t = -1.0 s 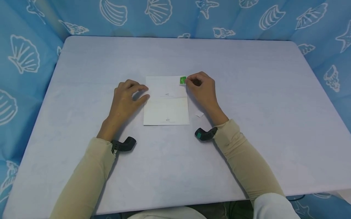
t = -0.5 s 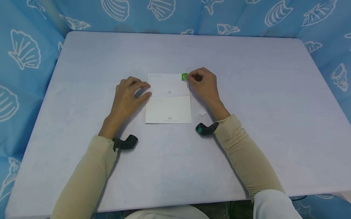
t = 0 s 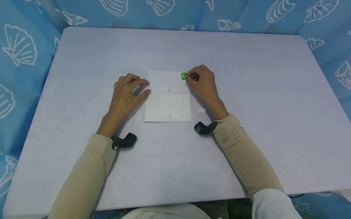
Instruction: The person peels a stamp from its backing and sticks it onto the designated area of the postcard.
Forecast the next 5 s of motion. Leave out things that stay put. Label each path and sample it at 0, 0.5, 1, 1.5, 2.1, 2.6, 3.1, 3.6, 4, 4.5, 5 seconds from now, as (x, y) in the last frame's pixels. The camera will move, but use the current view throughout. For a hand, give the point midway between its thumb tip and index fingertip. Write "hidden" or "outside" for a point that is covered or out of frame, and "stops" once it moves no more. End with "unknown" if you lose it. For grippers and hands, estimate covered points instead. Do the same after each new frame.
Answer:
right hand: (190, 78) (188, 75) (185, 81) (188, 75) (186, 81) (187, 78) (187, 79) (189, 78) (189, 82) (193, 83) (197, 84)

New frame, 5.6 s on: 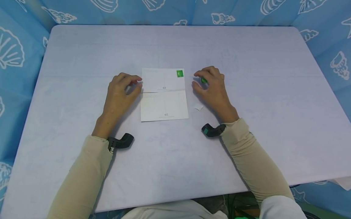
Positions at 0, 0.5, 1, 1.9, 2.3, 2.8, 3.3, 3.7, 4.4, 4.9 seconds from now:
green stamp: (204, 80) (204, 80) (204, 80) (207, 78) (206, 78) (203, 79) (201, 79) (199, 79) (194, 80) (192, 82)
left hand: (145, 84) (148, 84) (149, 85) (148, 86) (149, 86) (151, 86) (152, 87) (154, 87) (157, 87) (158, 88)
right hand: (196, 81) (200, 81) (206, 81) (213, 77) (213, 77) (210, 78) (208, 78) (206, 78) (202, 80) (199, 81)

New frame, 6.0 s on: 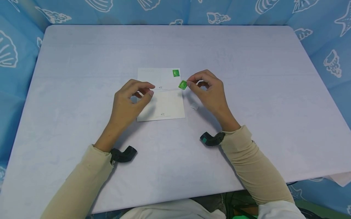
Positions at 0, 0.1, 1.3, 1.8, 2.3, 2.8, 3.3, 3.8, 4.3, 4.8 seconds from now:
green stamp: (183, 85) (183, 85) (178, 88) (178, 89) (176, 92) (176, 91) (173, 94) (171, 96) (169, 98) (168, 100)
left hand: (156, 91) (156, 91) (159, 93) (160, 95) (161, 96) stops
right hand: (191, 84) (190, 84) (186, 87) (185, 89) (183, 91) (183, 91) (181, 93) (179, 95) (177, 96) (175, 98)

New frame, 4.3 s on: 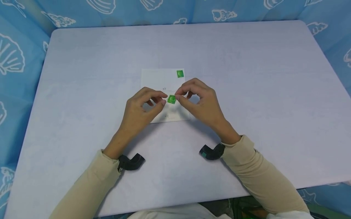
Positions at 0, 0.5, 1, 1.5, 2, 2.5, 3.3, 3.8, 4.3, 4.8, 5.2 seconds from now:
green stamp: (172, 99) (170, 100) (169, 103) (168, 102) (171, 96) (168, 95) (166, 94) (167, 96) (168, 97) (169, 98) (172, 99)
right hand: (180, 97) (178, 99) (177, 101) (177, 102) (180, 97) (174, 102) (174, 101) (174, 103) (177, 102) (183, 98) (190, 93)

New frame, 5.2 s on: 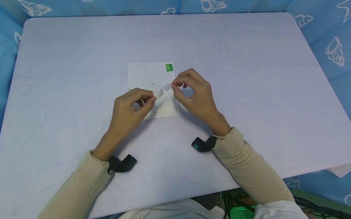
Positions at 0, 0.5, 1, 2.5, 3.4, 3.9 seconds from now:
white stamp backing paper: (168, 87) (181, 78) (186, 82) hidden hidden hidden
right hand: (177, 87) (189, 80) (194, 82) (169, 96) stops

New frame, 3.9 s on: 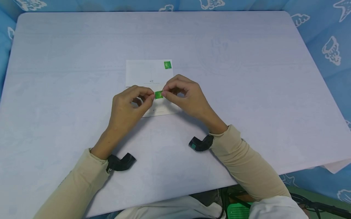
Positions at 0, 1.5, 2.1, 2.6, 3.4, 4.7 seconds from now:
green stamp: (159, 95) (167, 88) (168, 86) (168, 85) (169, 89) (169, 88)
left hand: (157, 96) (136, 98) (131, 101) (132, 105) stops
right hand: (167, 95) (174, 88) stops

